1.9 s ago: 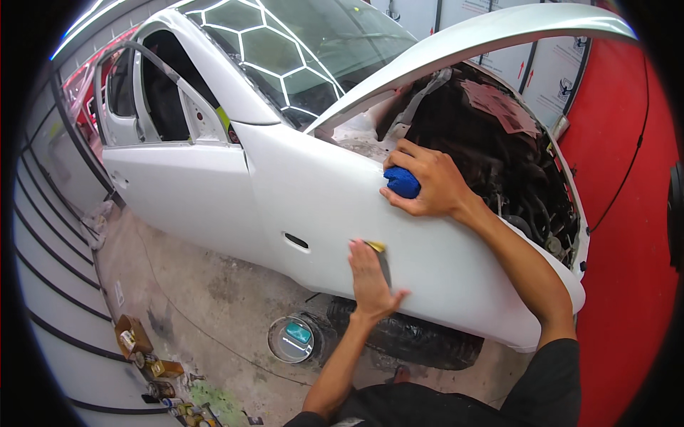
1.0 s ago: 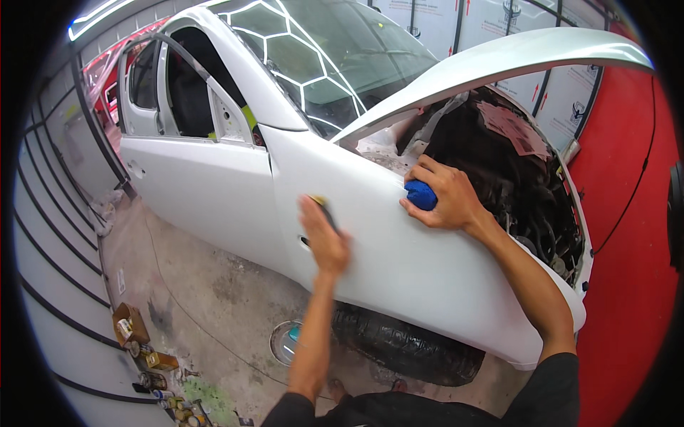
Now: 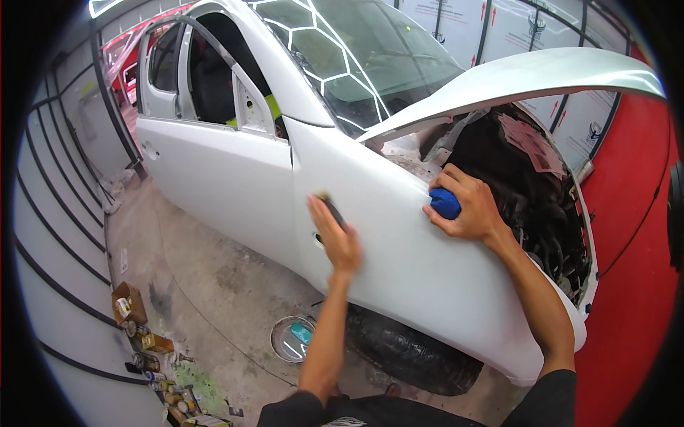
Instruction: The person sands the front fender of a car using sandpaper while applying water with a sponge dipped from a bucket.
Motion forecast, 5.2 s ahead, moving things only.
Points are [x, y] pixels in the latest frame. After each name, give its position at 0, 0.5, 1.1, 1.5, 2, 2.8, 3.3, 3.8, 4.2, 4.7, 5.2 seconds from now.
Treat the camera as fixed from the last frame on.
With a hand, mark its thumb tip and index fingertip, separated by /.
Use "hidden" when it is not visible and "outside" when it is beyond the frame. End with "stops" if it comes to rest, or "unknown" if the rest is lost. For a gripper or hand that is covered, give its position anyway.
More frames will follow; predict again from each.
grey sandpaper on yellow block: [330, 209] [324, 201] [310, 163] [327, 172] [320, 134] [348, 150] [361, 155] [374, 161] [339, 150] [378, 174] [402, 230]
left hand: [353, 226]/[315, 200] [322, 196]/[309, 179] [301, 158]/[298, 143] [319, 159]/[304, 141] [332, 161]/[337, 140] [348, 156]/[354, 140] [356, 164]/[363, 150] [377, 180]/[387, 163] [356, 166]/[364, 151] [364, 177]/[374, 157] [376, 208]/[378, 184]

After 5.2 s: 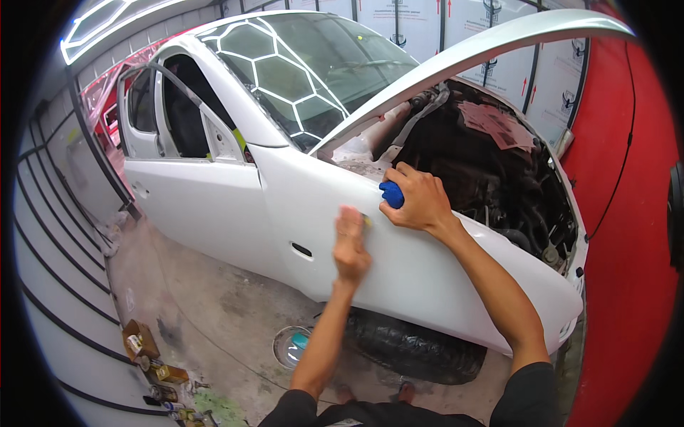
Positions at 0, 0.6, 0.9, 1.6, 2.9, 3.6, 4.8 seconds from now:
blue sponge: [392, 193] [394, 193] [394, 193] [358, 272] [302, 356] [319, 209] [370, 183]
grey sandpaper on yellow block: [360, 225] [283, 207] [275, 209] [261, 340] [304, 364] [362, 238] [306, 235]
left hand: [334, 210]/[331, 189] [294, 218]/[284, 207] [298, 224]/[289, 213] [248, 332]/[260, 324] [300, 354]/[310, 354] [366, 236]/[335, 222] [330, 256]/[312, 246]
right hand: [386, 202]/[390, 184] [387, 204]/[389, 185] [387, 201]/[389, 184] [346, 273]/[342, 265] [295, 353]/[297, 348] [318, 212]/[317, 202] [355, 186]/[368, 177]

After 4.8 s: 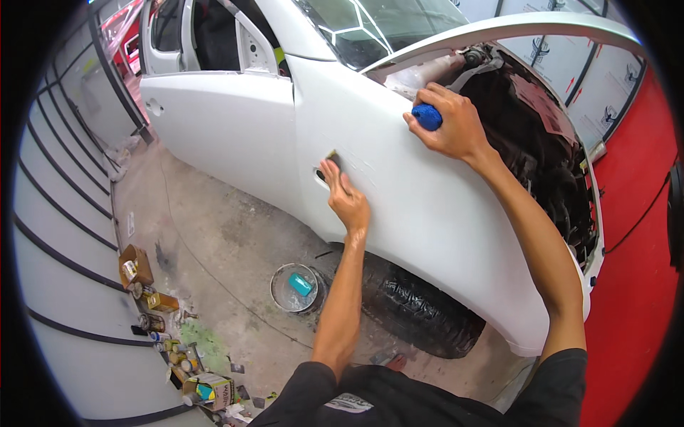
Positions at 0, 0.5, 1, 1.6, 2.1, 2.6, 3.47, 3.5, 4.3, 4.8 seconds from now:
grey sandpaper on yellow block: [335, 163] [378, 213] [320, 153] [397, 214] [335, 145] [310, 135] [401, 207] [415, 227] [435, 221] [382, 129]
left hand: [357, 192]/[339, 177] [368, 206]/[357, 185] [343, 182]/[331, 165] [376, 198]/[361, 177] [352, 182]/[346, 158] [334, 162]/[325, 143] [389, 211]/[392, 188] [386, 206]/[389, 183] [391, 190]/[398, 164] [389, 164]/[394, 137]

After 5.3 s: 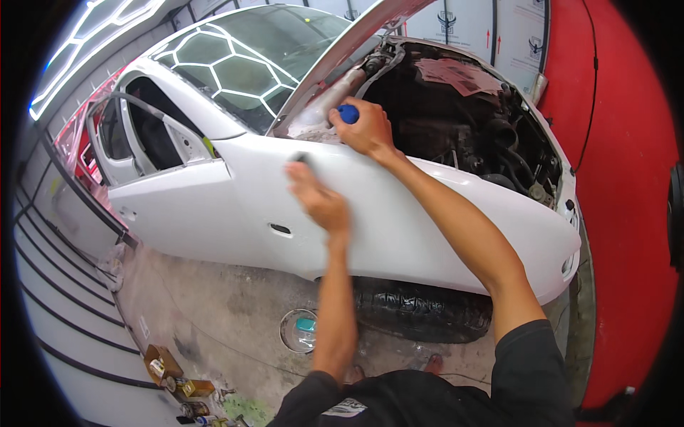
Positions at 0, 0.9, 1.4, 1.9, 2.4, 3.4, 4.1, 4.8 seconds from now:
blue sponge: [348, 113] [449, 160] stops
grey sandpaper on yellow block: [303, 165] [378, 186] [314, 157] [359, 168] [330, 158] [264, 149] [288, 150] [301, 154]
left hand: [323, 190]/[308, 165] [371, 197]/[354, 168] [350, 180]/[323, 155] [365, 178]/[338, 150] [348, 170]/[320, 149] [293, 169]/[277, 149] [311, 171]/[304, 146] [318, 170]/[313, 144]
right hand: [329, 116]/[340, 114] [437, 157]/[446, 152] [438, 159]/[446, 154] stops

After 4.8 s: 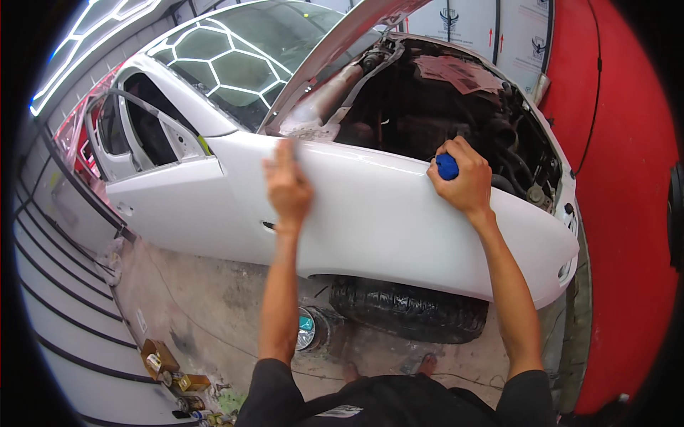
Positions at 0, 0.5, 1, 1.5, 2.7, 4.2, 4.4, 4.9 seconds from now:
blue sponge: [447, 165] [447, 165] [450, 166] [450, 165] [459, 166] stops
grey sandpaper on yellow block: [292, 153] [238, 150] [278, 178] [281, 197] [236, 185] [276, 247] [289, 255] [281, 258]
left hand: [309, 169]/[304, 143] [262, 167]/[249, 151] [274, 180]/[259, 163] [271, 193]/[254, 180] [258, 211]/[245, 201] [290, 258]/[283, 250] [294, 263]/[288, 255] [295, 267]/[292, 262]
right hand: [435, 163]/[443, 158] [436, 163]/[444, 157] [437, 163]/[445, 158] [439, 161]/[445, 157] [447, 164]/[451, 160] stops

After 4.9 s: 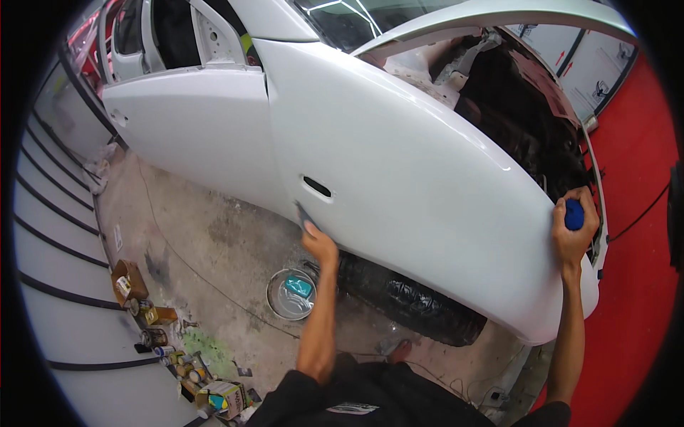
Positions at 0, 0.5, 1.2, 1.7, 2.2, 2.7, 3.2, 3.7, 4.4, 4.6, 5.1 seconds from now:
blue sponge: [574, 215] [574, 215] [578, 216] [589, 219] [600, 222] [585, 218] stops
grey sandpaper on yellow block: [302, 216] [333, 241] [331, 244] [297, 227] [306, 237] [298, 199] [307, 194] [321, 222] [331, 230] [298, 188] [313, 231]
left hand: [318, 232]/[314, 223] [325, 238]/[323, 231] [313, 238]/[320, 240] [306, 233]/[320, 237] [305, 235]/[314, 234] [312, 213]/[299, 202] [317, 212]/[305, 192] [322, 221]/[310, 202] [326, 222]/[315, 203] [316, 215]/[304, 197] [304, 206]/[301, 196]
right hand: [562, 205]/[567, 206] [563, 203]/[568, 204] [566, 206]/[569, 207] [579, 208]/[579, 211] [589, 208]/[589, 212] [576, 205]/[576, 207] stops

